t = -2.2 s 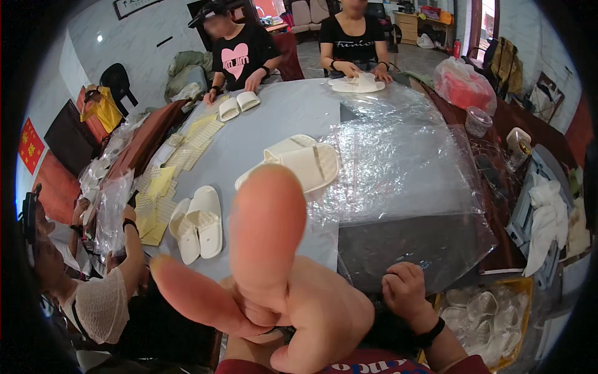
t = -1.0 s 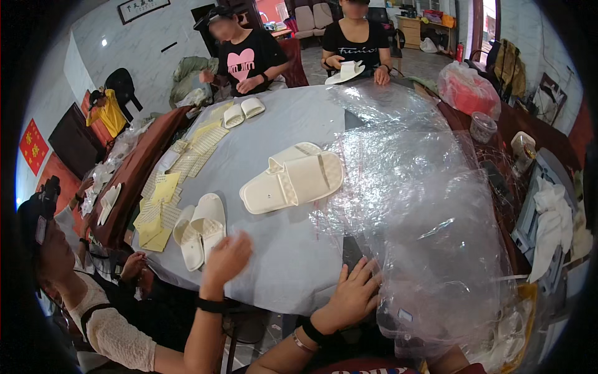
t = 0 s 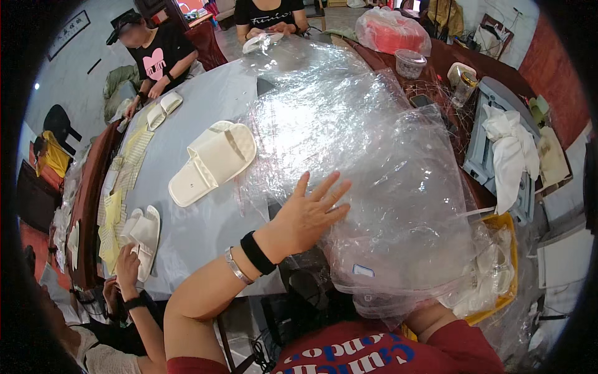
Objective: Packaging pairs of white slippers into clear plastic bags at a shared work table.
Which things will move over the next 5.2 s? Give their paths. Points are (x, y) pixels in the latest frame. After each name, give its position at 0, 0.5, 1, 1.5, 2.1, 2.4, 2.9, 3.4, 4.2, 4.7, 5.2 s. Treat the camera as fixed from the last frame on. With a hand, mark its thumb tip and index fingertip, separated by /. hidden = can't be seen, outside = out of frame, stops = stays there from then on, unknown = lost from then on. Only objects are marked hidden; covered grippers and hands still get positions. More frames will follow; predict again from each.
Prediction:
pair of white slippers: (213, 162) (213, 162) (213, 162) (213, 162) (211, 159) (210, 166) (210, 163) (214, 158) (224, 253) (246, 249) (252, 261)
clear plastic bag: (310, 212) (310, 212) (369, 199) (361, 206) (367, 237) (374, 244) (451, 217) (489, 187) (366, 197) (377, 209) (377, 206)
bunch of clear plastic bags: (402, 215) (413, 197) (339, 35) (337, 109) (322, 117) stops
left hand: (317, 225)/(349, 202) (323, 192)/(337, 182) (255, 58)/(258, 50) (339, 138)/(339, 135) (214, 146)/(187, 142) (231, 165)/(204, 155) (224, 160)/(203, 157) (214, 143)/(216, 141) (192, 272)/(205, 245) (243, 255)/(249, 238) (249, 264)/(256, 249)
right hand: (329, 247)/(331, 242) (328, 254)/(331, 250) (328, 255)/(330, 250) (337, 262)/(338, 258) (445, 236)/(439, 233) (471, 238)/(463, 232) (540, 226)/(535, 211) (554, 226)/(559, 208) (332, 200)/(335, 199) (331, 227)/(335, 226) (345, 216)/(347, 213)

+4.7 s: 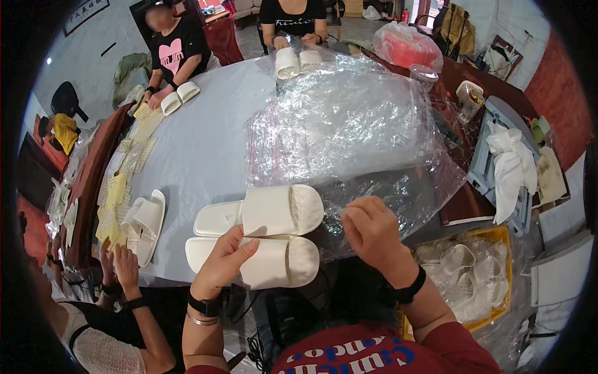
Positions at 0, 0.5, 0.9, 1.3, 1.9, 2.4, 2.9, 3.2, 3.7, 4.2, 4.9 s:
pair of white slippers: (260, 236) (264, 249) (264, 235) (279, 230) (301, 199) (305, 192) (287, 203) (288, 208) (289, 208) (297, 209) (301, 209)
clear plastic bag: (392, 201) (392, 199) (391, 206) (381, 210) (368, 201) (338, 201) (294, 207) (291, 212) (289, 213) (297, 217) (303, 220)
left hand: (256, 241)/(262, 227) (261, 251)/(268, 238) (263, 242)/(267, 226) (280, 238)/(285, 218) (271, 230)/(290, 209) (230, 235)/(283, 205) (259, 211)/(273, 200) (212, 244)/(217, 233) (244, 234)/(224, 200) (256, 248)/(253, 246) (279, 270)/(274, 267)
right hand: (346, 219)/(349, 218) (359, 209)/(362, 207) (333, 239)/(336, 235) (324, 255)/(326, 249) (311, 275)/(310, 266) (305, 301)/(301, 292) (319, 268)/(317, 250) (323, 276)/(322, 255) (309, 305)/(301, 286) (323, 275)/(324, 246) (301, 241)/(296, 212)

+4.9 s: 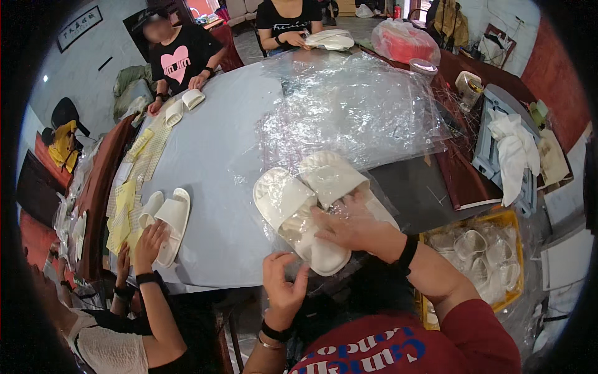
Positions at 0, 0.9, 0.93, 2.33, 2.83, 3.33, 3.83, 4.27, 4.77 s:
pair of white slippers: (316, 206) (316, 205) (317, 206) (381, 189) (403, 165) (542, 231) (474, 258) (450, 258) (449, 255)
clear plastic bag: (320, 215) (323, 216) (323, 217) (382, 202) (402, 181) (532, 239) (468, 267) (447, 264) (446, 261)
left hand: (301, 265)/(296, 263) (310, 270)/(308, 267) (310, 270)/(308, 268) (379, 287)/(384, 281) (374, 293)/(383, 291) (401, 295)/(409, 290) (384, 287)/(390, 283) (381, 279)/(386, 273) (380, 279)/(383, 273)
right hand: (319, 235)/(313, 207) (323, 213)/(320, 196) (322, 211)/(321, 194) (367, 207)/(376, 191) (380, 190)/(389, 172) (513, 252)/(526, 242) (458, 272)/(466, 265) (431, 278)/(439, 269) (434, 289)/(439, 274)

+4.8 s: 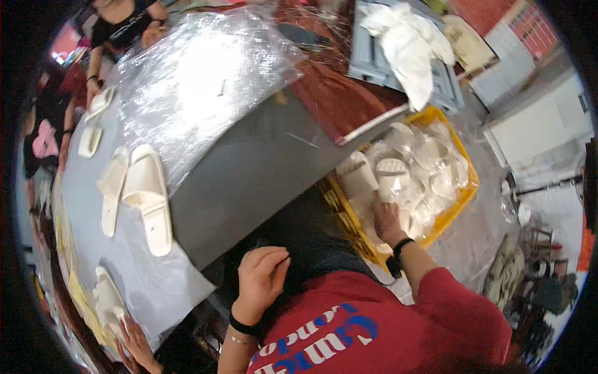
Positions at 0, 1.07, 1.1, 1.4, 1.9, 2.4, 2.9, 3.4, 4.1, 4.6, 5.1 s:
pair of white slippers: (374, 182) (366, 195) stops
pair of white slippers: (136, 194) (136, 194) (136, 194) (136, 194) (136, 194) (136, 194) (136, 194) (143, 188) (129, 258) (164, 244) (190, 198)
clear plastic bag: hidden hidden hidden (199, 94) (185, 178) (180, 193) (178, 177) (209, 155) (186, 154) (175, 161) (181, 215)
left hand: (287, 260)/(284, 255) (218, 249)/(213, 241) (218, 249)/(213, 240) (222, 248)/(217, 240) (193, 229)/(180, 213) (163, 248)/(164, 240) (151, 240)/(135, 200) (147, 178)/(120, 170) (128, 263)/(112, 241) (166, 246)/(154, 232) (188, 202)/(176, 185)
right hand: (377, 219)/(375, 201) (239, 98)/(229, 88) (237, 98)/(228, 91) (246, 62)/(249, 65) (196, 264)/(186, 258) (227, 172)/(215, 159) (270, 133)/(254, 119) (256, 176)/(261, 171) (217, 182)/(221, 180) (212, 237)/(205, 235) (211, 308)/(198, 301)

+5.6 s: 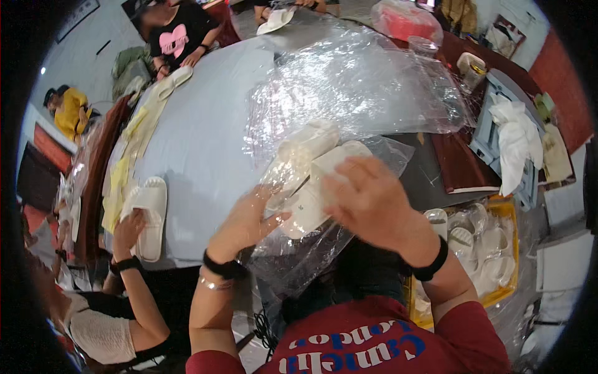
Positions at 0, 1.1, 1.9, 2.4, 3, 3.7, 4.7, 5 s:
pair of white slippers: (313, 178) (310, 180) (310, 180) (310, 180) (339, 179) (359, 169) (560, 274) (476, 292)
clear plastic bag: (318, 206) (319, 204) (319, 204) (349, 213) (351, 186) (363, 180) (557, 275) (471, 293)
left hand: (284, 213)/(279, 188) (257, 242)/(245, 215) (248, 226)/(247, 208) (305, 259)/(305, 236) (302, 217)/(296, 199) (314, 235)/(329, 210) (374, 217)/(377, 187) (358, 219)/(366, 198)
right hand: (329, 215)/(328, 187) (347, 275)/(322, 247) (391, 216)/(388, 210) (411, 227)/(411, 217) (401, 207)/(408, 179) (343, 220)/(330, 200) (537, 294)/(548, 291) (454, 290)/(459, 286)

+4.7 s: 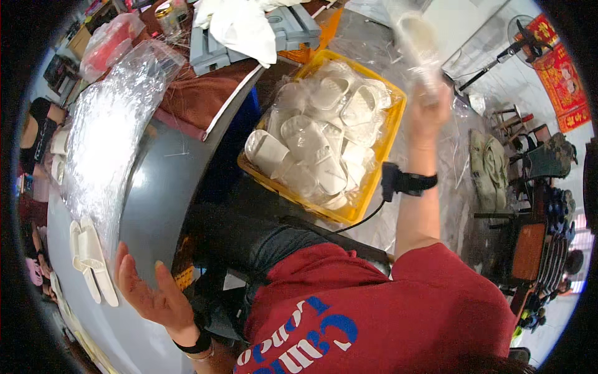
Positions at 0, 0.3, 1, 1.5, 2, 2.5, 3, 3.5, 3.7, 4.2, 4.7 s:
pair of white slippers: (418, 47) (365, 144) (353, 154) (346, 176) (349, 177) (347, 171) (354, 163) (320, 196) (320, 196) hidden hidden
clear plastic bag: (417, 51) (364, 149) (353, 162) (345, 182) (348, 183) (346, 178) (356, 169) (324, 202) (324, 202) hidden hidden
left hand: (152, 264)/(123, 254) (163, 264)/(144, 252) (168, 269)/(158, 262) (176, 266)/(169, 259) (176, 268)/(168, 263) (179, 264)/(173, 257) (164, 284)/(151, 281) (83, 262)/(84, 258) (95, 217)/(96, 217) (107, 198)/(89, 194) (115, 199)/(113, 204)
right hand: (420, 87)/(429, 72) (348, 162)/(350, 154) (365, 123)/(386, 114) (329, 179)/(340, 157) (349, 176)/(371, 152) (337, 183)/(363, 163) (350, 175)/(372, 156) (321, 106)/(322, 89) (227, 76)/(221, 53) (177, 200)/(158, 178) (205, 230)/(176, 210)

